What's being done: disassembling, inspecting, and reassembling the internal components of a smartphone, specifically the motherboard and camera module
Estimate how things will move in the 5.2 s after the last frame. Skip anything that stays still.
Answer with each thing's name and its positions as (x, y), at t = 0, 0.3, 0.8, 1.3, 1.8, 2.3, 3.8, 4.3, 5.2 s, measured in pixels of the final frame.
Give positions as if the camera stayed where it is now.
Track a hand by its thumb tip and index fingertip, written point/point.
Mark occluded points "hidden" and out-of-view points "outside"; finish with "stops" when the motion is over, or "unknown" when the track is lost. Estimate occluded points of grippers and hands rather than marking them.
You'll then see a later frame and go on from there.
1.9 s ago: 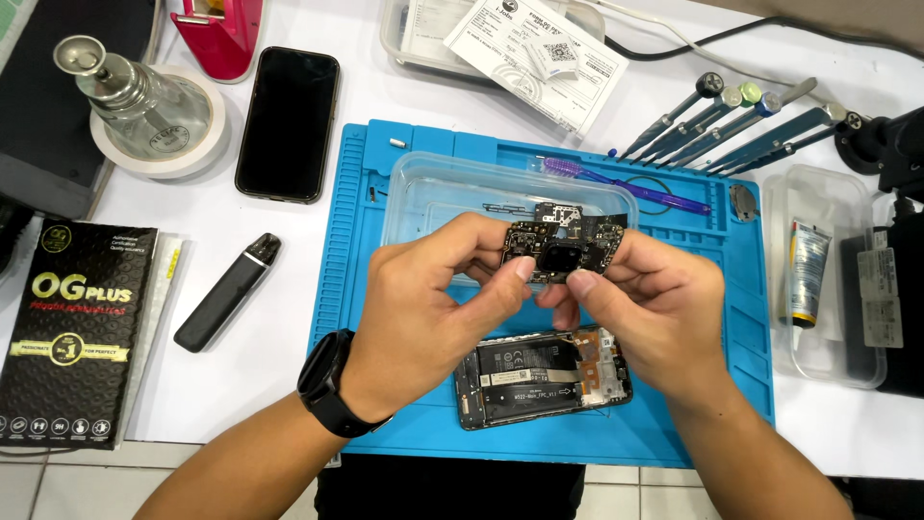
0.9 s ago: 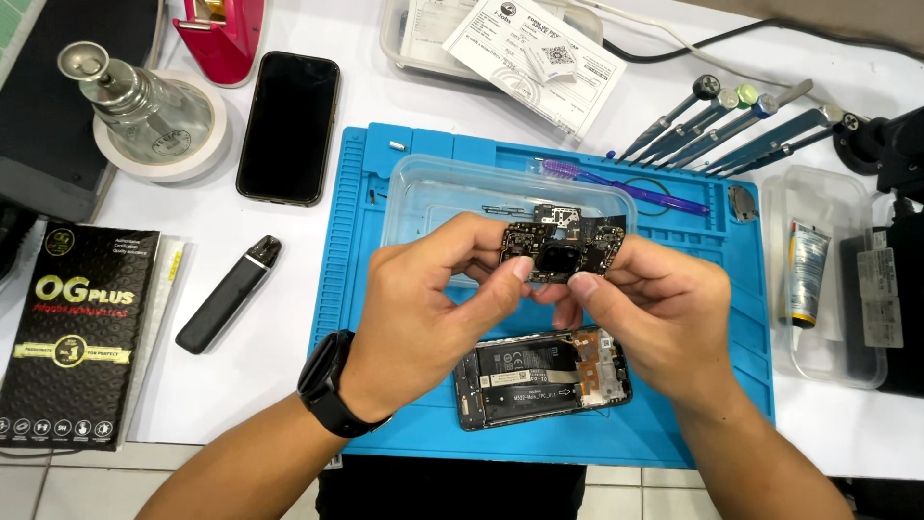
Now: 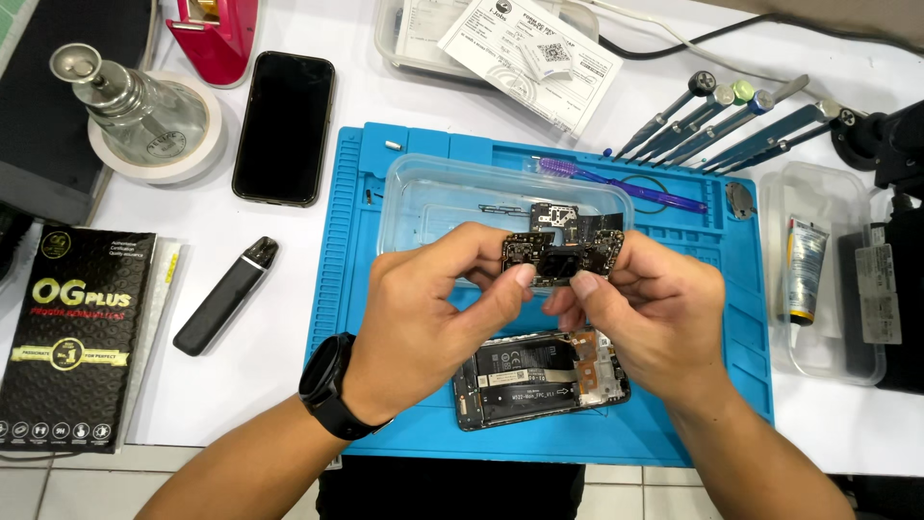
black motherboard with camera module: (557, 259) (542, 238) (551, 252) (551, 255) (549, 253) (551, 250) (551, 254) stops
left hand: (528, 277)/(525, 267) (512, 253)/(508, 200) (521, 268)/(518, 211) (521, 270)/(518, 209) (520, 269)/(515, 210) (520, 265)/(517, 208) (519, 269)/(519, 211) (522, 273)/(524, 223) (524, 273)/(526, 223)
right hand: (577, 279)/(576, 286) (588, 273)/(578, 268) (591, 276)/(574, 227) (584, 273)/(571, 248) (586, 274)/(563, 272) (570, 283)/(573, 261) (575, 282)/(571, 282) stops

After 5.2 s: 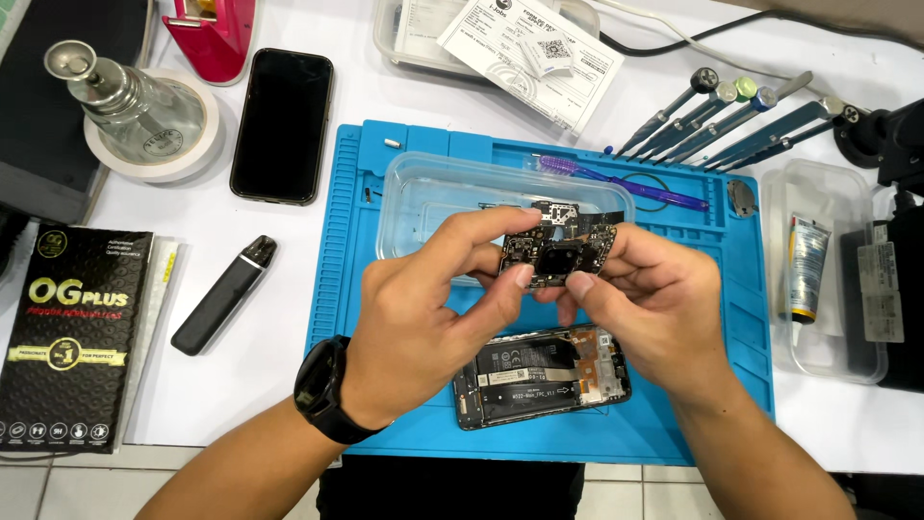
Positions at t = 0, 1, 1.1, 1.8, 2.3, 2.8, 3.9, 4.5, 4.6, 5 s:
black motherboard with camera module: (556, 257) (559, 261) (560, 261) (558, 249) (560, 249) (574, 257) (580, 280) (582, 290) stops
left hand: (524, 271)/(526, 221) (524, 274)/(533, 230) (523, 274)/(531, 229) (523, 268)/(528, 248) (511, 248)/(513, 262) (514, 258)/(513, 267) (533, 277)/(524, 290) (535, 285)/(525, 298) (537, 289)/(527, 300) (540, 296)/(530, 301)
right hand: (568, 278)/(572, 279) (573, 274)/(567, 270) (572, 274)/(566, 265) (573, 271)/(568, 268) (575, 267)/(579, 265) (592, 275)/(600, 274) (594, 295)/(597, 242) (601, 301)/(605, 254) (601, 301)/(605, 257) (608, 301)/(609, 262)

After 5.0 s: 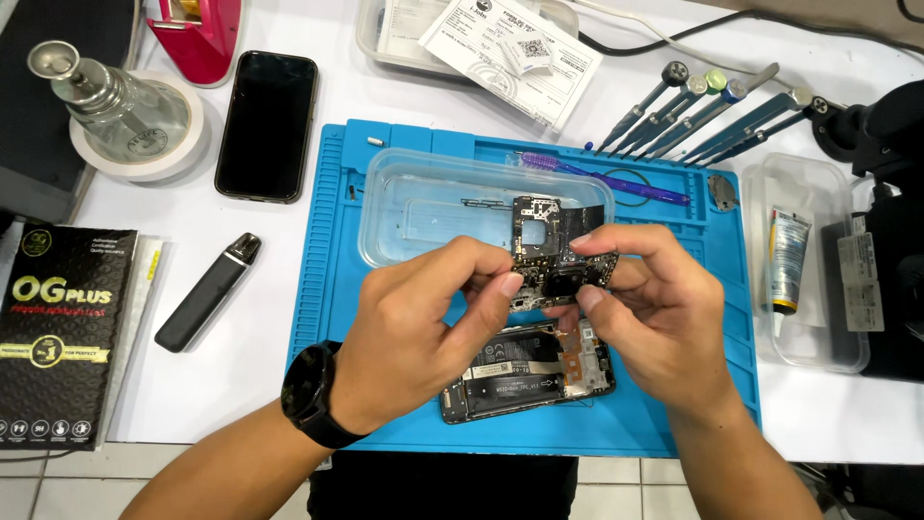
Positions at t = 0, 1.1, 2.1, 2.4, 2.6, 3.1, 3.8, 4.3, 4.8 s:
black motherboard with camera module: (560, 279) (622, 220) (662, 186) (711, 159) (716, 154) (641, 214) (599, 264) (601, 260) (663, 199)
opened smartphone chassis with battery: (527, 370) (527, 370) (565, 383) (583, 349) (568, 340) (544, 308) (539, 313) (534, 316) (537, 322)
left hand: (511, 280)/(502, 286) (520, 292)/(519, 263) (546, 373)/(543, 369) (568, 360)/(591, 299) (573, 361)/(599, 272) (577, 359)/(564, 252) (549, 318)/(556, 258) (565, 357)/(544, 257) (568, 375)/(544, 259)
right hand: (584, 289)/(584, 250) (636, 241)/(648, 195) (681, 207)/(694, 159) (727, 187)/(742, 138) (733, 182)/(748, 135) (667, 242)/(684, 190) (630, 285)/(631, 230) (632, 258)/(639, 209) (694, 217)/(710, 188)

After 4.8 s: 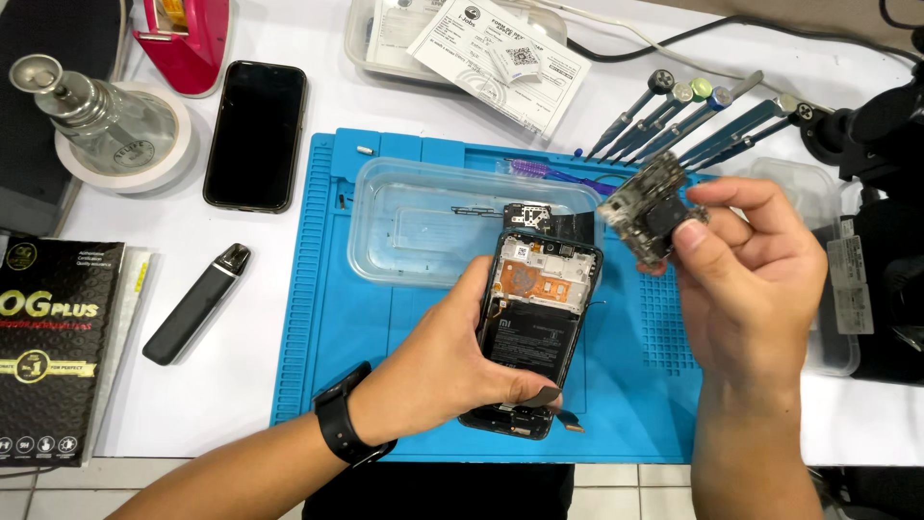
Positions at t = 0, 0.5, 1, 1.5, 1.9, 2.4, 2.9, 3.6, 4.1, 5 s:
black motherboard with camera module: (653, 211) (562, 256) (548, 266) (541, 268) (543, 273) (528, 280) stops
opened smartphone chassis with battery: (530, 334) (525, 332) (524, 325) (523, 320) (526, 323) (514, 331) (511, 332) (510, 337) stops
left hand: (560, 388)/(537, 271) (562, 389)/(533, 266) (560, 382)/(528, 261) (539, 342)/(528, 266) (507, 301)/(522, 293) (491, 276)/(512, 277) (485, 277)/(506, 275) (485, 285)/(505, 280) (492, 288)/(508, 286) (492, 288)/(502, 296)
right hand: (684, 229)/(699, 199) (592, 272)/(616, 247) (577, 281)/(593, 260) (569, 279)/(587, 260) (572, 274)/(582, 260) (558, 285)/(568, 267) (575, 280)/(582, 264) (572, 279)/(569, 252) (565, 285)/(567, 255) (552, 295)/(550, 265)

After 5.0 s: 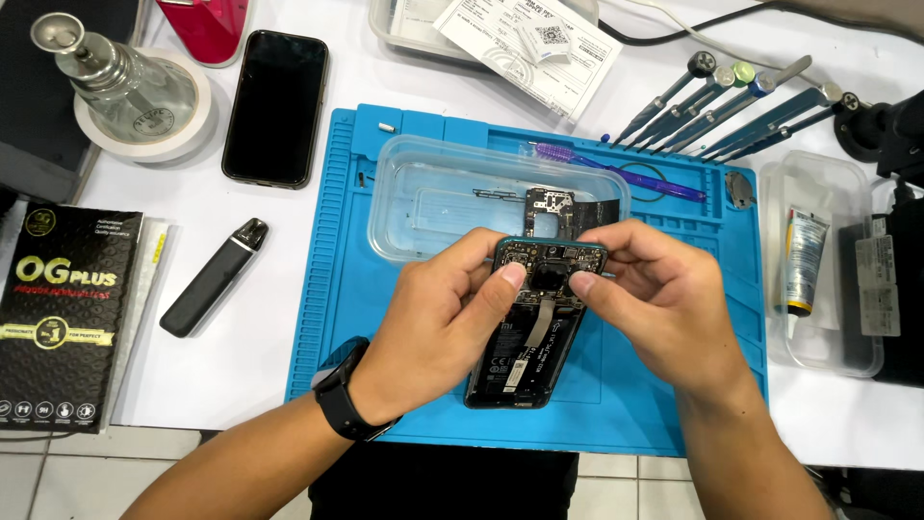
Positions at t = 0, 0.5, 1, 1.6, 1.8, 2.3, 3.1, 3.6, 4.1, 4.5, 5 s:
black motherboard with camera module: (549, 270) (548, 271) (544, 267) (538, 277) (534, 281) (536, 282) (539, 292) (519, 261) (527, 265) (529, 273) (510, 307)
opened smartphone chassis with battery: (533, 324) (533, 329) (533, 329) (526, 335) (523, 341) (526, 342) (528, 344) (524, 324) (532, 320) (534, 319) (529, 345)
left hand: (518, 270)/(525, 279) (519, 274)/(536, 264) (520, 277)/(535, 261) (525, 283)/(533, 269) (514, 270)/(529, 272) (513, 277)/(529, 262) (517, 285)/(529, 271) (491, 253)/(507, 245) (498, 260)/(510, 248) (514, 279)/(516, 255) (545, 308)/(550, 272)
right hand: (575, 281)/(574, 250) (576, 282)/(572, 246) (569, 294)/(564, 229) (559, 305)/(557, 238) (556, 311)/(554, 244) (559, 311)/(556, 242) (567, 298)/(558, 253) (602, 281)/(579, 236) (580, 287)/(579, 254) (580, 289)/(584, 258) (556, 329)/(564, 299)

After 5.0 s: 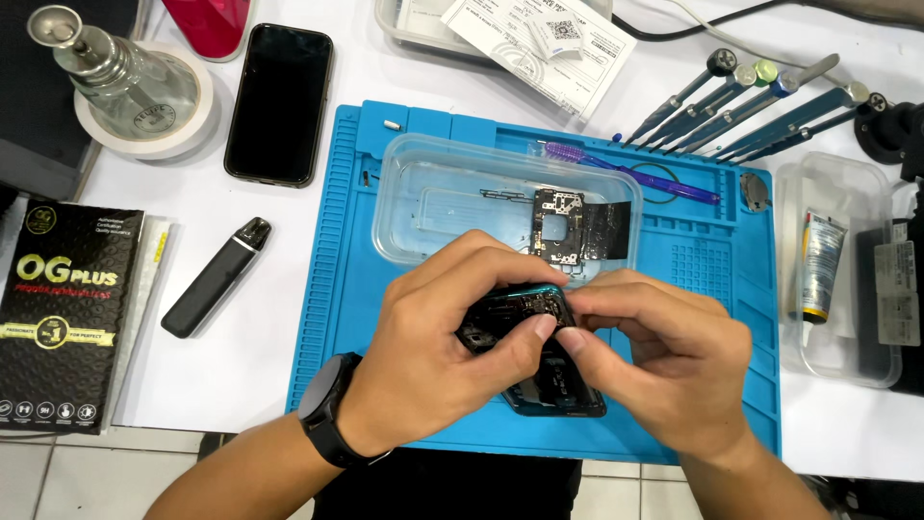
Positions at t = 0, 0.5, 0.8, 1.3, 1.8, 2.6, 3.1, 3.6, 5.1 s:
left hand: (552, 318)/(558, 279) (552, 318)/(553, 288) (550, 318)/(553, 288) (552, 316)/(557, 286) (548, 314)/(547, 284) (548, 312)/(547, 282) (550, 312)/(547, 282) (551, 314)/(546, 284) (547, 311)/(538, 281)

